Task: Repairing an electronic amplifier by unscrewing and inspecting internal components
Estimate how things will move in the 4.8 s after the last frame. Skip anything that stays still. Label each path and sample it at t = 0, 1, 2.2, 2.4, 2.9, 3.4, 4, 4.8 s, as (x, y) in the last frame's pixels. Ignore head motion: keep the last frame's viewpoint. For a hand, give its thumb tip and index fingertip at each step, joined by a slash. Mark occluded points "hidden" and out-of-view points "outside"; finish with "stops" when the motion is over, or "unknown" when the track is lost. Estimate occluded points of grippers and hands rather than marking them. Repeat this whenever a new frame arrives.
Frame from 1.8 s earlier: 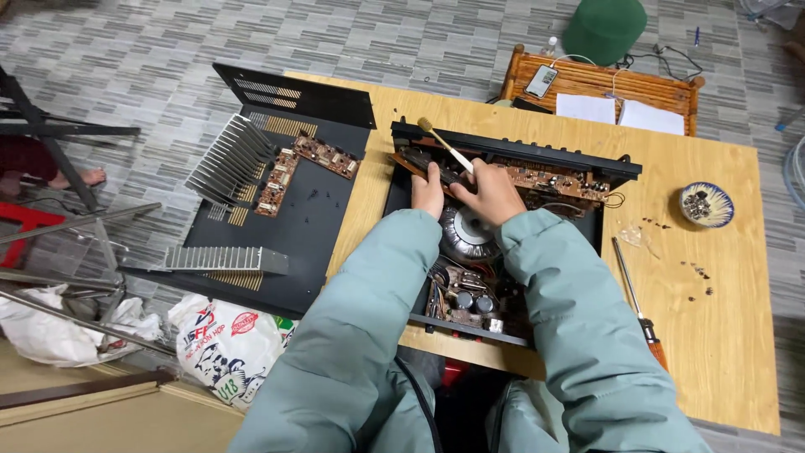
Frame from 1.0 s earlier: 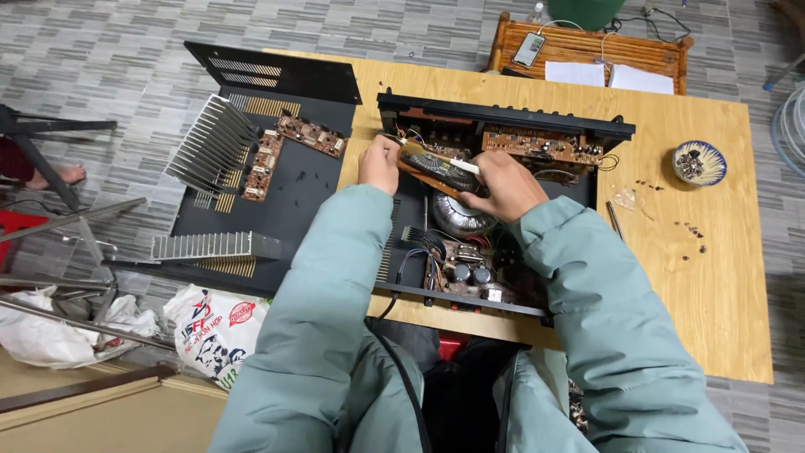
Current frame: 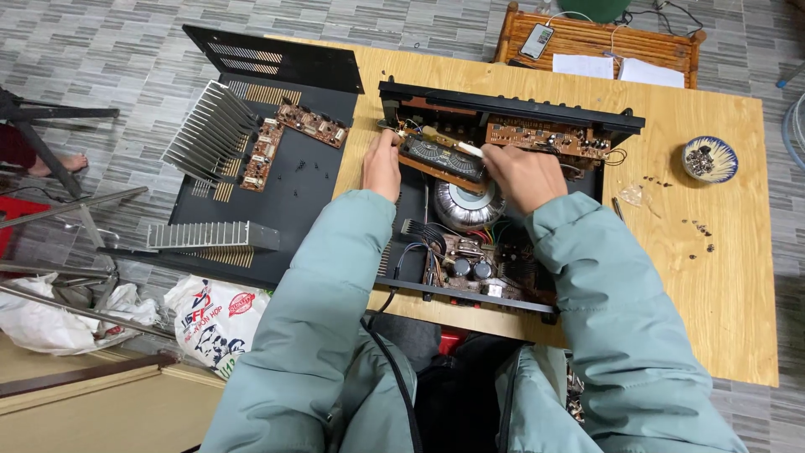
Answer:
white toothbrush with yellow bristles: (460, 146) (466, 142) (466, 149) (471, 150) (472, 151) (468, 157) (450, 164) (442, 155)
right hand: (487, 161)/(487, 151) (492, 156)/(495, 159) (498, 155)/(501, 162) (497, 161)/(502, 164) (506, 153)/(509, 162) (495, 166)/(501, 171) (472, 174)/(479, 174) (468, 170)/(476, 170)

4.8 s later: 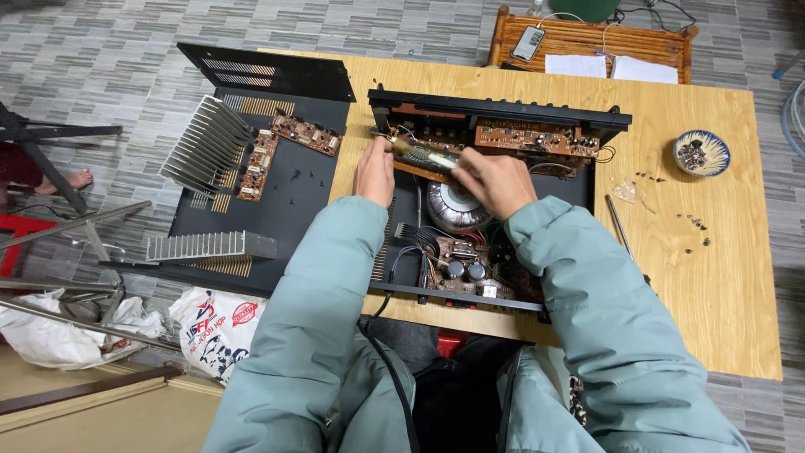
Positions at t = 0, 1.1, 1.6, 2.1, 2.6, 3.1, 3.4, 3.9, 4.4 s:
white toothbrush with yellow bristles: (433, 157) (491, 148) (486, 157) (500, 148) (483, 174) (490, 161) (478, 185) (498, 166) (490, 180)
left hand: (388, 152)/(391, 149) (385, 156)/(383, 149) (383, 156)/(390, 160) (380, 150)/(390, 166) stops
right hand: (459, 171)/(466, 171) (521, 165)/(527, 161) (513, 176)/(522, 177) (527, 166)/(535, 178) (512, 177)/(527, 194) (522, 166)/(537, 191) (502, 189)/(512, 199) (520, 172)/(538, 195) (515, 184)/(527, 206)

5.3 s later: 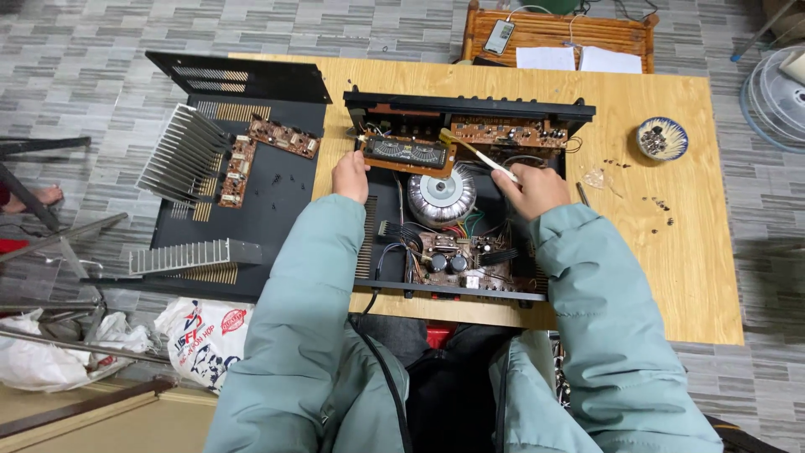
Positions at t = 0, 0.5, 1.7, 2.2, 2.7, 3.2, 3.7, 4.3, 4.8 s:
white toothbrush with yellow bristles: (479, 155) (475, 166) (475, 205) (457, 206) (451, 215) (440, 227) (448, 222) (464, 220) (454, 210)
right hand: (495, 174)/(515, 191) (492, 178)/(511, 210) (491, 235)/(498, 234) (467, 246)/(468, 213) (461, 262)/(458, 228) (467, 265)/(453, 239) (463, 264)/(450, 244) (485, 252)/(480, 223) (483, 232)/(481, 220)

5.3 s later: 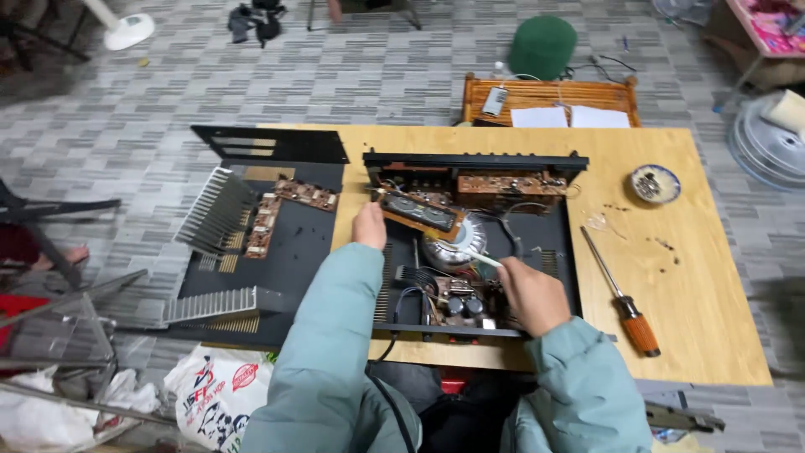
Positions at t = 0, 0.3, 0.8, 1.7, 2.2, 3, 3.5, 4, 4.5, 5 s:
white toothbrush with yellow bristles: (469, 253) (463, 252) (463, 250) (463, 251) (463, 246) (464, 247) (455, 245) (462, 248) (457, 245) (448, 229)
right hand: (502, 271)/(501, 270) (495, 268)/(496, 271) (495, 267)/(499, 272) (491, 270)/(500, 275) (492, 263)/(502, 271) (496, 264)/(496, 265) (494, 266)/(495, 265) (493, 266)/(494, 266) (493, 267)/(494, 266) (497, 252)/(497, 248)

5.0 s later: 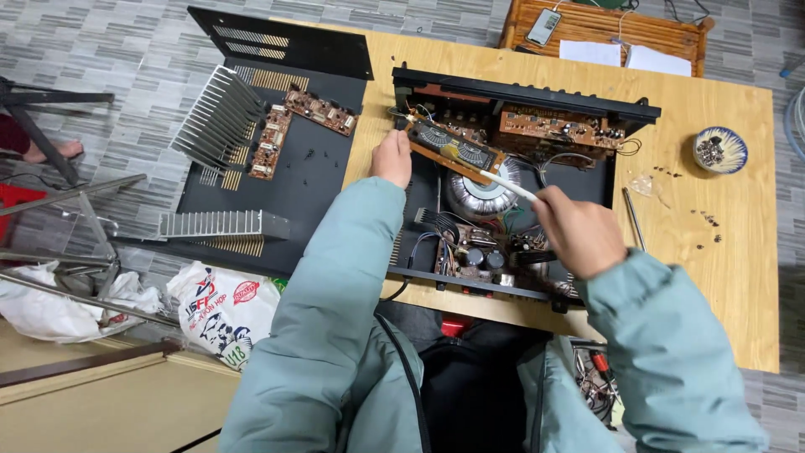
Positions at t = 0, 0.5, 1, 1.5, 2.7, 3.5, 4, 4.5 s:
white toothbrush with yellow bristles: (487, 175) (453, 165) (542, 199) (543, 142) (576, 173) (501, 194) stops
right hand: (539, 209)/(539, 204) (497, 190)/(502, 188) (595, 233)/(594, 235) (567, 183)/(572, 206) (599, 225)/(584, 211) (492, 218)/(497, 218) stops

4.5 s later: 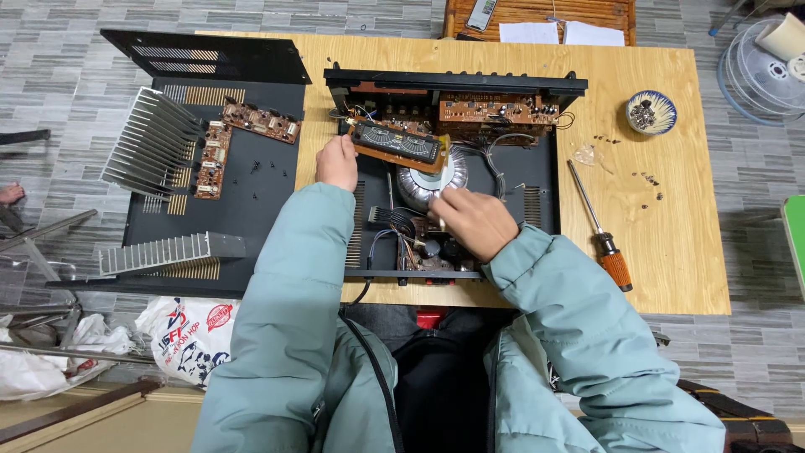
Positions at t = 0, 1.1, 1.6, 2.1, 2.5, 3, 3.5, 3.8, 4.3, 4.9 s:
white toothbrush with yellow bristles: (444, 181) (439, 192) (456, 179) (450, 201) (437, 176) (438, 195) (428, 132) (382, 156) (388, 145) (391, 146)
right hand: (434, 208)/(440, 210) (435, 226)/(437, 218) (444, 206)/(446, 203) (436, 236)/(438, 224) (440, 218)/(434, 205) (428, 235)/(437, 221) (439, 188)/(428, 158) (391, 180)/(379, 164) (399, 170)/(387, 156) (399, 167)/(388, 154)

